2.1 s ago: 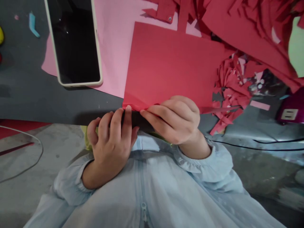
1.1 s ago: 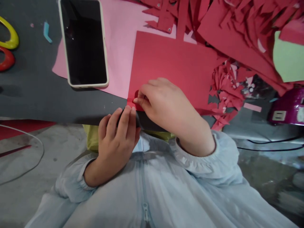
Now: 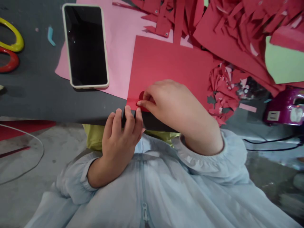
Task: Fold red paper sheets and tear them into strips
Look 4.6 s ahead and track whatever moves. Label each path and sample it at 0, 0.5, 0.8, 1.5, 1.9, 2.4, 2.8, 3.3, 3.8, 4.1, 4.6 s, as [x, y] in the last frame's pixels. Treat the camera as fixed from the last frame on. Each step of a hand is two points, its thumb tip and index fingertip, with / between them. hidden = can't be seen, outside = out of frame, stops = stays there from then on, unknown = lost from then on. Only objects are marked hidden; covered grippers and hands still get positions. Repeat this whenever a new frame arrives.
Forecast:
narrow red paper strip: [143, 106] [157, 107] [157, 107] [154, 106] [143, 105] [138, 106] [143, 106] [143, 106] [148, 108] stops
left hand: [143, 128]/[140, 111] [145, 129]/[145, 110] [153, 129]/[143, 107] [157, 136]/[163, 109] [155, 136]/[152, 110] [132, 131]/[134, 112] [131, 131]/[136, 113] [128, 128]/[132, 108] stops
right hand: [140, 100]/[145, 104] [160, 102]/[164, 108] [159, 103]/[163, 106] [160, 102]/[163, 105] [150, 102]/[152, 103] [146, 104]/[143, 106] [143, 111]/[143, 115] [146, 111]/[142, 115] [160, 116]/[151, 113] [160, 115]/[151, 113] [158, 114]/[151, 114]

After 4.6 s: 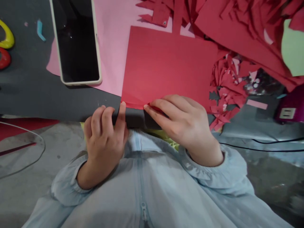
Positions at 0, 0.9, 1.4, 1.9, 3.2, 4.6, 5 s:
narrow red paper strip: [142, 106] [136, 104] [135, 104] [135, 102] [136, 103] [155, 104] [159, 104]
left hand: [122, 125]/[127, 105] [133, 125]/[133, 106] [134, 125]/[134, 105] [133, 124]/[133, 105] [133, 125]/[132, 107] [142, 125]/[142, 106] [145, 125]/[143, 106]
right hand: [153, 112]/[147, 112] [136, 97]/[139, 98] [137, 94]/[138, 98] [138, 93]/[139, 98] [134, 95]/[138, 96] [160, 97]/[163, 101] [164, 97]/[168, 100]

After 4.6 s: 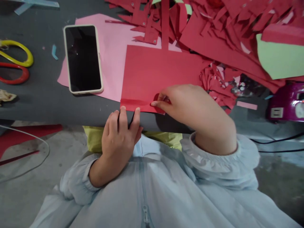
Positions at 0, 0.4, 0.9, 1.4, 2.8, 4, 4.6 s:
narrow red paper strip: [152, 108] [155, 108] [157, 108] [156, 107] [153, 106] [156, 108] [162, 106]
left hand: [141, 128]/[140, 110] [144, 127]/[141, 109] [142, 126]/[140, 108] [150, 122]/[142, 100] [156, 131]/[157, 106] [155, 131]/[147, 111] [173, 135]/[171, 111]
right hand: [156, 102]/[160, 105] [159, 102]/[164, 105] [157, 102]/[164, 104] [157, 102]/[164, 105] [158, 102]/[163, 104] [157, 103]/[163, 104] [177, 101]/[179, 102]

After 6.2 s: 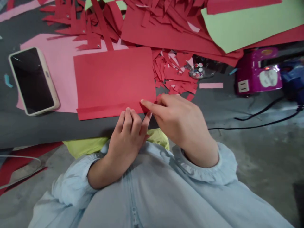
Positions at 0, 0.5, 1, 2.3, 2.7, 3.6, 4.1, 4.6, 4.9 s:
left hand: [146, 131]/[147, 112] [118, 137]/[103, 114] [111, 136]/[97, 116] [114, 131]/[99, 110] [120, 128]/[105, 107] [127, 130]/[120, 109] [142, 131]/[139, 109] [153, 131]/[156, 109] [155, 132]/[158, 109]
right hand: [155, 109]/[144, 102] [153, 117]/[143, 106] [149, 104]/[155, 105] [150, 102]/[152, 106] [150, 102]/[152, 105] [150, 101]/[149, 103] [159, 104]/[142, 110] [163, 101]/[146, 103] [165, 102]/[148, 103]

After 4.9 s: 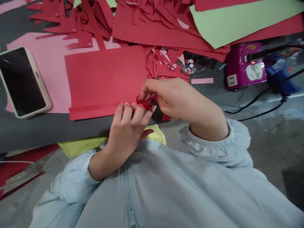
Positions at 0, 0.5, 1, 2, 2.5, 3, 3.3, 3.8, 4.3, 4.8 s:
left hand: [150, 130]/[153, 106] [149, 131]/[143, 103] [149, 130]/[144, 109] [106, 136]/[94, 116] [106, 134]/[101, 115] [110, 135]/[106, 113] [124, 134]/[121, 113] [140, 130]/[141, 110] [129, 131]/[132, 112] [129, 130]/[131, 113]
right hand: [158, 99]/[142, 101] [190, 91]/[164, 90] [156, 109]/[142, 105] [140, 121]/[129, 112] [125, 122]/[114, 108] [157, 127]/[146, 110] [156, 125]/[146, 110] [153, 125]/[145, 110] [158, 124]/[152, 109] [155, 125]/[147, 110]

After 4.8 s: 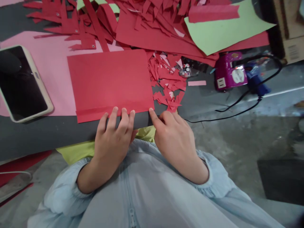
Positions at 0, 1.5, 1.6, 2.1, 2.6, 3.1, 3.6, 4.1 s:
narrow red paper strip: [118, 110] [113, 113] [113, 114] [108, 116] stops
left hand: [134, 130]/[136, 113] [105, 140]/[95, 123] [105, 140]/[95, 123] [102, 140]/[96, 123] [111, 139]/[102, 121] [113, 141]/[102, 123] stops
right hand: [159, 124]/[150, 110] [117, 115]/[116, 106] [115, 115]/[115, 106] [109, 118]/[102, 118] [110, 122]/[105, 120] [113, 124]/[106, 122] [115, 123]/[106, 122] [111, 124]/[106, 124]

